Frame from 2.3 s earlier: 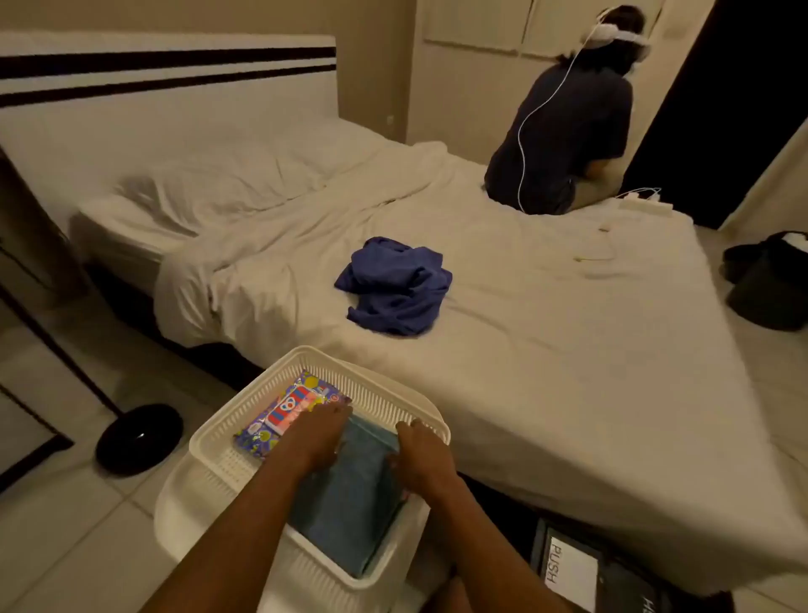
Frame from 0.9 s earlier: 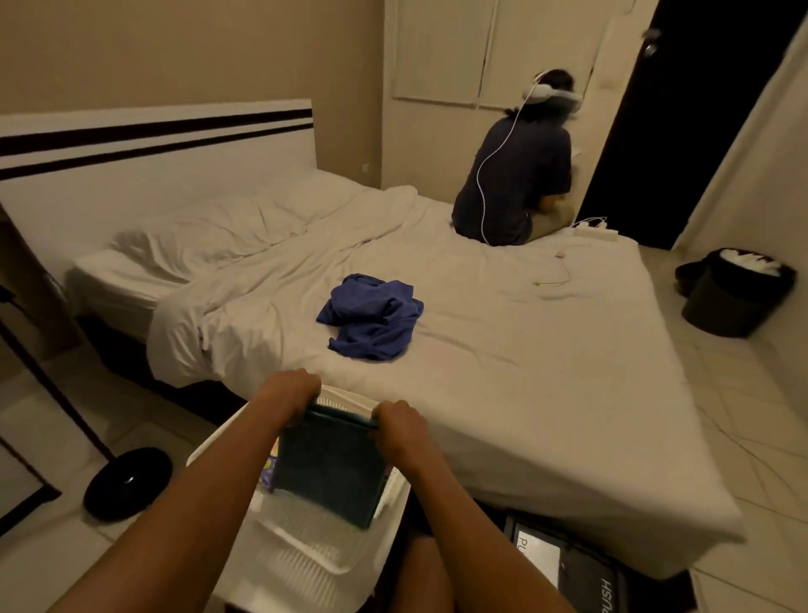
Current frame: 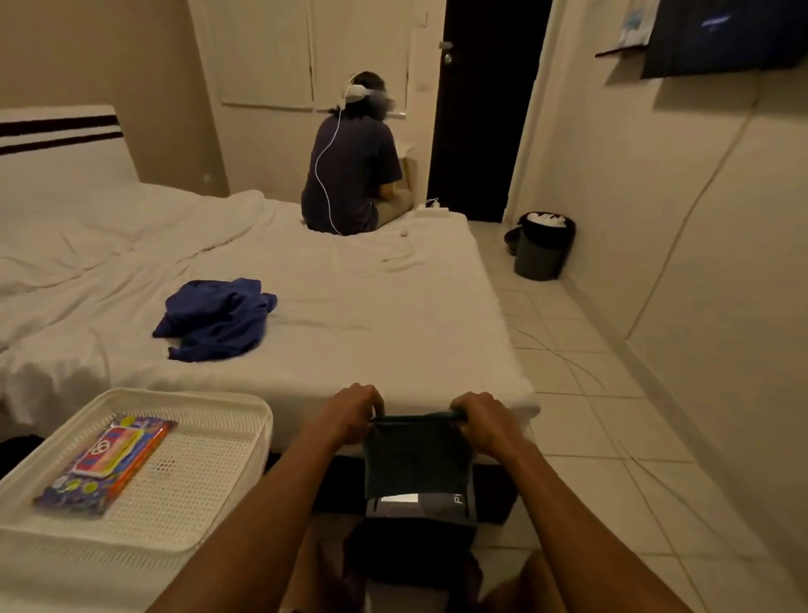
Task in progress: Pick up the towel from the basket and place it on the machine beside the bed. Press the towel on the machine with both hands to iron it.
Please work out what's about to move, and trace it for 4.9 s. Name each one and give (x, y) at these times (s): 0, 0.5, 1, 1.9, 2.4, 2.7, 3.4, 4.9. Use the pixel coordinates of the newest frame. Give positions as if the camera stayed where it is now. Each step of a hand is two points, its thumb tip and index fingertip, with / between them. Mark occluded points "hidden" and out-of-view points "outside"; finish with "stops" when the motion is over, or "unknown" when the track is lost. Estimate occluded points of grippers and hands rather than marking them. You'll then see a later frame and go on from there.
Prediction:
folded light blue towel: (418, 455) (436, 501) (444, 498) (448, 499) (451, 497) stops
left hand: (373, 428)/(379, 416) (399, 474)/(403, 465) (415, 450)/(411, 445) (400, 481)/(393, 460) (405, 486)/(399, 460) (395, 481)/(387, 459) (395, 480)/(386, 457) (413, 486)/(405, 459)
right hand: (456, 423)/(450, 421) (469, 472)/(467, 468) (469, 454)/(473, 460) (423, 485)/(440, 456) (426, 483)/(436, 454) (425, 482)/(431, 455) (430, 491)/(436, 463) (435, 482)/(444, 459)

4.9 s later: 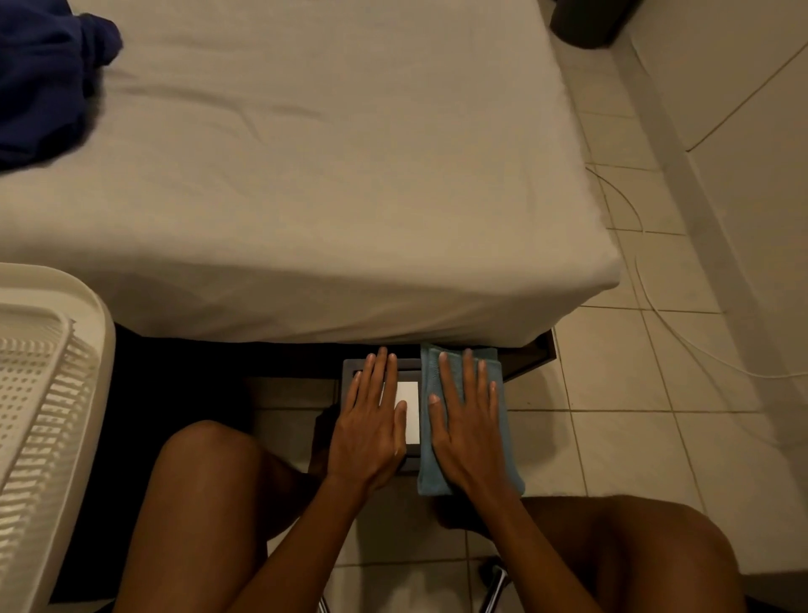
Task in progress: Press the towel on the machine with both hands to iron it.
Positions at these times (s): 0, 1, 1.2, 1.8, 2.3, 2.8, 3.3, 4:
right hand: (436, 398)/(451, 357) (442, 406)/(463, 367) (440, 404)/(462, 364) (436, 411)/(456, 370) (444, 429)/(451, 385) (443, 399)/(455, 357) (429, 408)/(447, 369) (434, 412)/(451, 370)

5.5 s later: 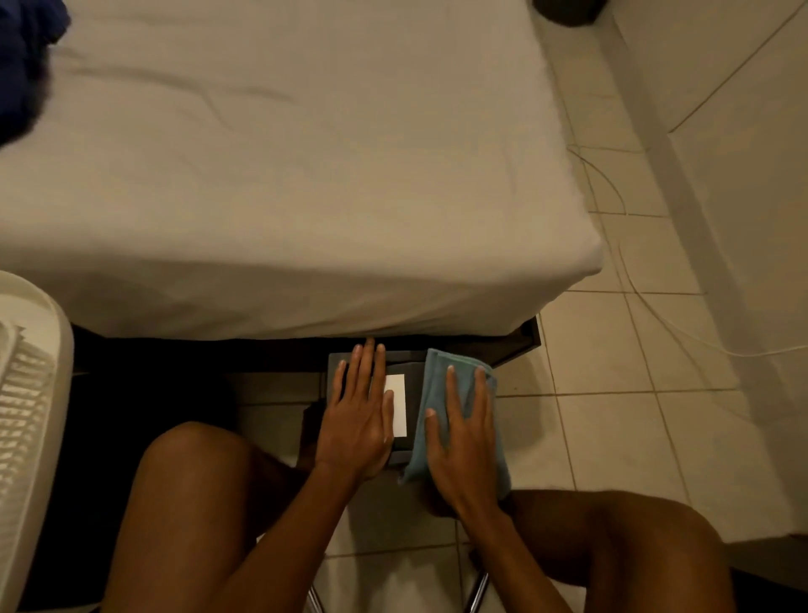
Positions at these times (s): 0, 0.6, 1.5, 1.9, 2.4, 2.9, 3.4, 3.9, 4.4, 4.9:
folded light blue towel: (458, 423) (460, 424) (458, 421) (463, 413) (457, 406) (458, 415) (458, 411) (458, 415) (457, 408) (462, 418)
right hand: (430, 411)/(455, 369) (435, 415)/(457, 375) (426, 411)/(441, 369) (431, 390)/(442, 348) (425, 382)/(431, 340) (417, 407)/(428, 363) (422, 388)/(432, 346) (428, 394)/(441, 355) (420, 387)/(431, 345) (434, 402)/(451, 360)

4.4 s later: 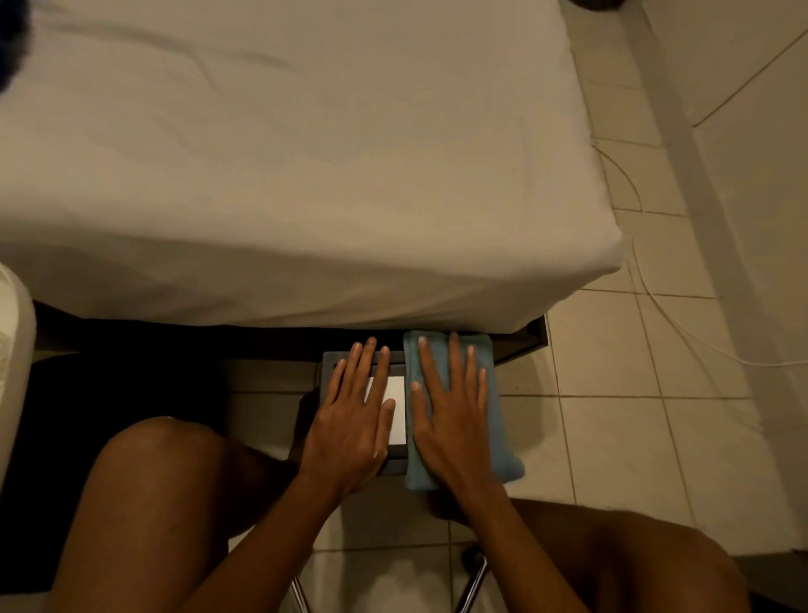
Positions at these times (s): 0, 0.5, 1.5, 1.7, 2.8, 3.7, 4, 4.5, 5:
folded light blue towel: (456, 411) (460, 421) (464, 426) (463, 423) (466, 412) (464, 413) (463, 412) (459, 415) (444, 418)
left hand: (389, 398)/(378, 351) (389, 399)/(379, 350) (389, 397)/(379, 349) (391, 397)/(379, 349) (391, 396)/(381, 349) (389, 396)/(381, 348) (390, 394)/(381, 348) (377, 393)/(368, 349) (353, 389)/(341, 346)
right hand: (418, 386)/(431, 341) (431, 402)/(452, 359) (432, 414)/(461, 372) (428, 405)/(462, 363) (437, 379)/(458, 341) (436, 382)/(454, 342) (435, 378)/(451, 338) (419, 399)/(430, 353) (393, 393)/(401, 348)

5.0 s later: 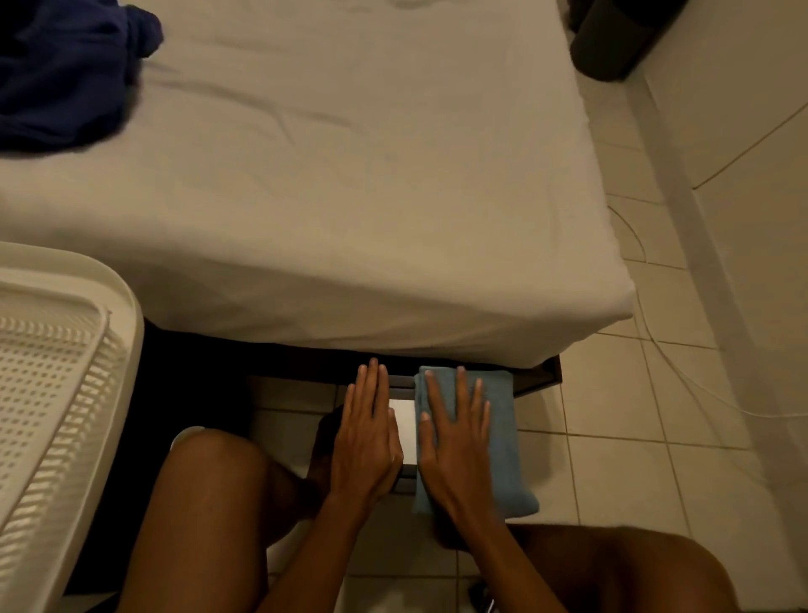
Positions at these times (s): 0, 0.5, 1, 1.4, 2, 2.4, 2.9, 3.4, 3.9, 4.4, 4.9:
folded light blue towel: (472, 441) (467, 434) (461, 434) (453, 433) (450, 431) (476, 440) (479, 439) (485, 435) (483, 441) (483, 438) (482, 450)
left hand: (389, 410)/(380, 369) (377, 412)/(368, 365) (377, 407)/(363, 366) (371, 402)/(354, 364) (369, 400)/(352, 364) (376, 401)/(356, 362) (392, 405)/(373, 366) (426, 418)/(412, 372) stops
right hand: (426, 416)/(434, 374) (422, 405)/(429, 364) (406, 410)/(409, 369) (394, 413)/(390, 372) (390, 405)/(387, 364) (432, 400)/(454, 363) (440, 418)/(456, 374) (462, 400)/(486, 366) (455, 416)/(467, 376) (445, 417)/(453, 377) (442, 433)/(459, 392)

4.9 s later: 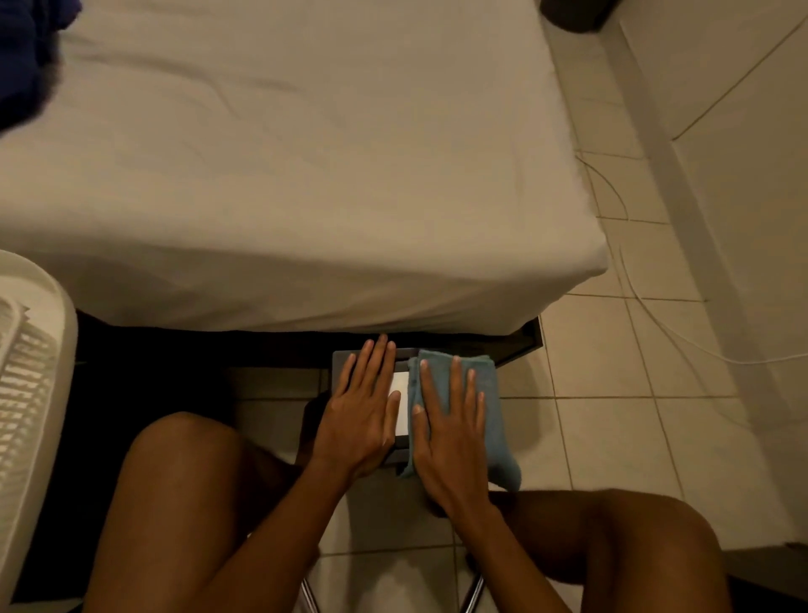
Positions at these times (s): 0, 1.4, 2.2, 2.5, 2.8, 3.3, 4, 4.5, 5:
folded light blue towel: (458, 420) (469, 414) (459, 425) (463, 416) (463, 403) (462, 413) stops
right hand: (417, 406)/(433, 363) (448, 386)/(475, 353) (425, 406)/(451, 369) (431, 394)/(450, 354) (438, 374)/(454, 335) (428, 384)/(436, 343) (442, 378)/(463, 342) (428, 380)/(437, 340) (419, 390)/(428, 350)

